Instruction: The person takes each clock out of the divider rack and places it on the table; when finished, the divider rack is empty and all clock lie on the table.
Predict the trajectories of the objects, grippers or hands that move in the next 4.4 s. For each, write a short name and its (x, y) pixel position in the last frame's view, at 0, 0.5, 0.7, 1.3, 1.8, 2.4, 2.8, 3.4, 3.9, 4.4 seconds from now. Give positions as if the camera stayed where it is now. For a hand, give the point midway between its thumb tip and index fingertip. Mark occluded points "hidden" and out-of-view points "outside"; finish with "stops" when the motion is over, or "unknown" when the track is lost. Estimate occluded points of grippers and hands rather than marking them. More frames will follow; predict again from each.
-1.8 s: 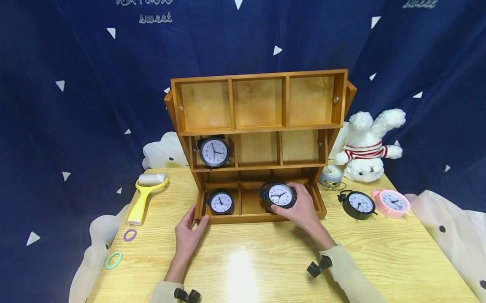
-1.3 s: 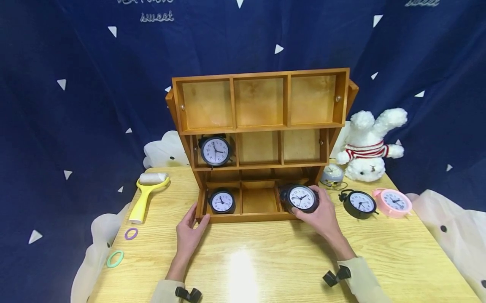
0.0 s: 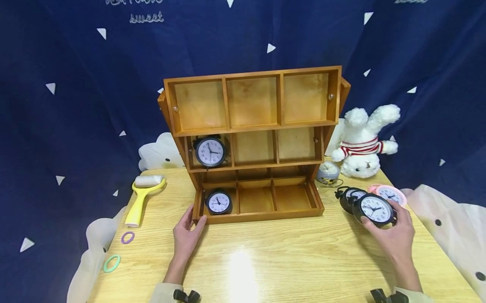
large black alarm clock: (375, 210) (408, 222) (415, 228) (417, 233) stops
right hand: (378, 210) (410, 222) (420, 227) (421, 234) (420, 232) (421, 231) (422, 228) (395, 199) (345, 191) (316, 197)

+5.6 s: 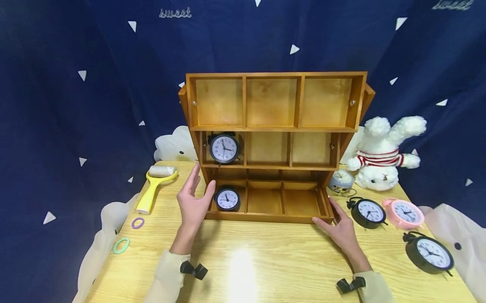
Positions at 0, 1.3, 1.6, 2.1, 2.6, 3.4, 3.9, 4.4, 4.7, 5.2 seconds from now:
black twin-bell alarm clock: (224, 149) (225, 149) (226, 148) (221, 153) (205, 171) (168, 188) (178, 188) (188, 185) stops
left hand: (208, 174) (228, 151) (229, 149) (224, 154) (205, 173) (168, 189) (178, 190) (188, 187) stops

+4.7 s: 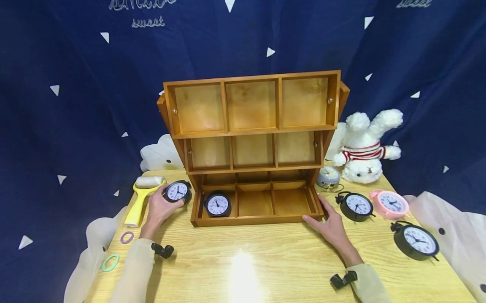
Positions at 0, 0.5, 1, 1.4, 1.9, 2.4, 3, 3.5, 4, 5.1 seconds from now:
small black alarm clock: (218, 205) (218, 205) (218, 205) (218, 205) (218, 205) (219, 205) (221, 204) (221, 202) (214, 200) (170, 220)
left hand: (179, 193) (176, 192) (176, 189) (194, 195) (212, 201) (221, 206) (223, 209) (223, 203) (216, 201) (173, 220)

